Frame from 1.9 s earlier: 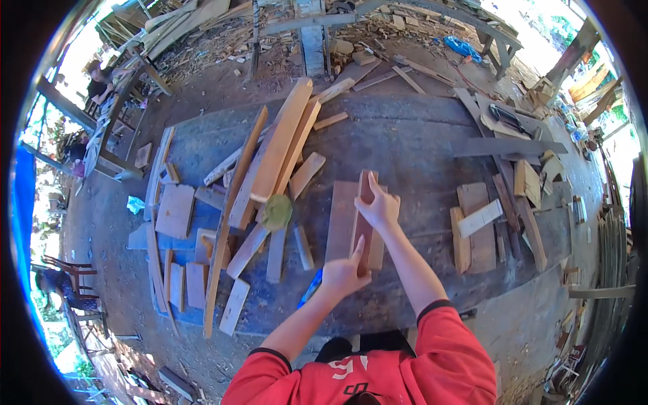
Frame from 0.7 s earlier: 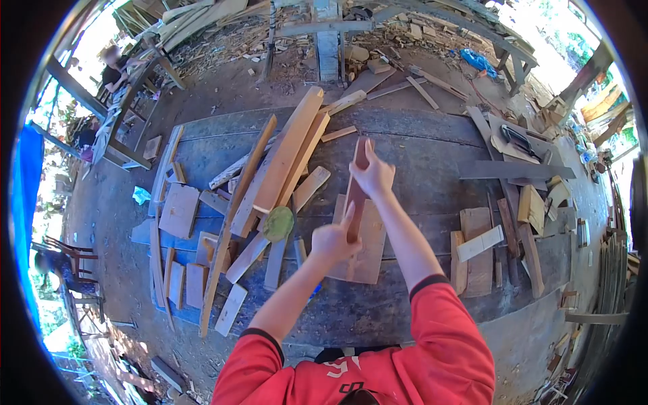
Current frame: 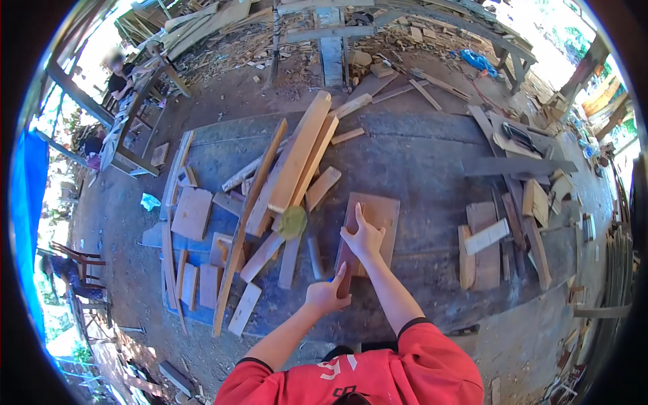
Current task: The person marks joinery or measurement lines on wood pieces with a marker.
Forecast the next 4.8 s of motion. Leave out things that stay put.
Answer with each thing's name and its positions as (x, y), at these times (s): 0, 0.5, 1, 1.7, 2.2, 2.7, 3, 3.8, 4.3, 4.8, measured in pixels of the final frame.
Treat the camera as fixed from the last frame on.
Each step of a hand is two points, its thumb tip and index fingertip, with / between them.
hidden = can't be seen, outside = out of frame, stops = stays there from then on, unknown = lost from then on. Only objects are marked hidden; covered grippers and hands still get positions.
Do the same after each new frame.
long reddish-brown wood block: (348, 251) (357, 181) (336, 297) (377, 159) (351, 294) (378, 171) (387, 150) (385, 215) (398, 185) (365, 274)
left hand: (349, 298)/(342, 262) (352, 228)/(348, 190) (336, 343)/(330, 311) (376, 202)/(370, 167) (347, 341)/(344, 307) (375, 212)/(373, 177) (385, 191)/(381, 156) (379, 262)/(376, 224) (393, 228)/(389, 191) (354, 322)/(351, 286)
right hand: (344, 231)/(360, 205) (354, 162)/(370, 140) (331, 276)/(348, 250) (372, 140)/(386, 119) (348, 275)/(368, 250) (374, 154)/(389, 135) (384, 132)/(399, 115) (380, 196)/(396, 172) (397, 164)/(413, 147) (365, 252)/(387, 230)

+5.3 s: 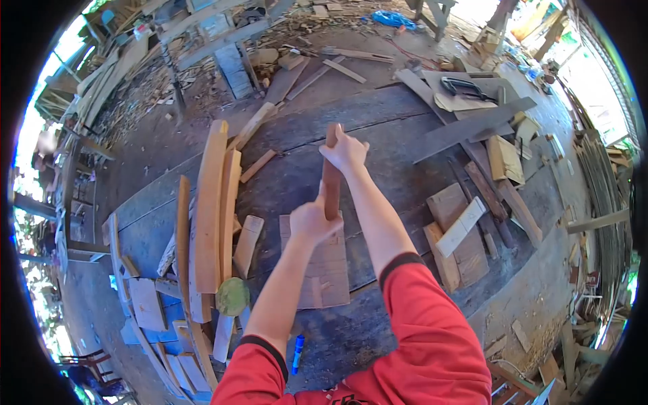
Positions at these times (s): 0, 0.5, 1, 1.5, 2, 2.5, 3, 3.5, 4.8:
long reddish-brown wood block: (332, 173) (342, 307) (337, 261) (324, 219) (320, 322) (309, 164) (308, 319) (305, 251) (278, 185)
left hand: (343, 222)/(322, 182) (356, 353)/(335, 324) (352, 316)/(338, 279) (338, 277)/(322, 234) (334, 367)/(321, 336) (318, 213)/(304, 172) (322, 365)/(307, 332) (323, 304)/(303, 265) (293, 234)/(274, 195)
right hand: (324, 148)/(341, 124) (333, 282)/(349, 247) (327, 238)/(341, 204) (314, 191)/(329, 156) (311, 302)/(323, 270) (300, 147)/(315, 117) (299, 296)/(314, 261) (293, 230)/(305, 194) (269, 166)/(278, 135)

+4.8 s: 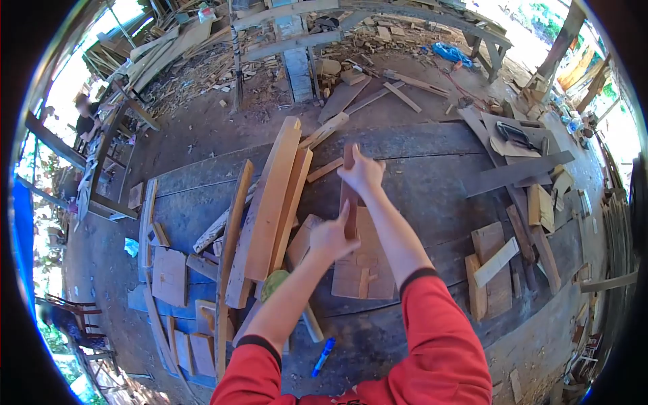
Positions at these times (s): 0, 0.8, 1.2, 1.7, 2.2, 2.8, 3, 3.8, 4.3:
long reddish-brown wood block: (349, 191) (344, 337) (365, 207) (375, 235) (368, 310) (388, 224) (379, 307) (384, 252) (376, 252)
left hand: (355, 240)/(345, 200) (349, 386)/(340, 354) (369, 255)/(362, 216) (378, 295)/(371, 252) (371, 361)/(366, 326) (392, 286)/(387, 239) (378, 362)/(378, 326) (388, 307)/(366, 262) (384, 285)/(341, 263)
right hand: (343, 172)/(356, 145) (338, 316)/(358, 289) (360, 184)/(378, 157) (369, 207)/(390, 175) (362, 289)/(382, 259) (383, 197)/(405, 164) (377, 284)/(403, 251) (376, 228)/(409, 193) (382, 258)/(410, 234)

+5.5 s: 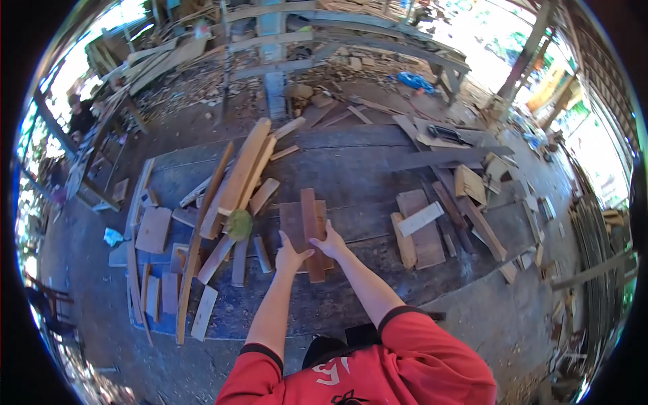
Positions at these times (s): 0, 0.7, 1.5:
right hand: (310, 240)/(332, 219) (310, 243)/(331, 217) (411, 214)/(406, 205)

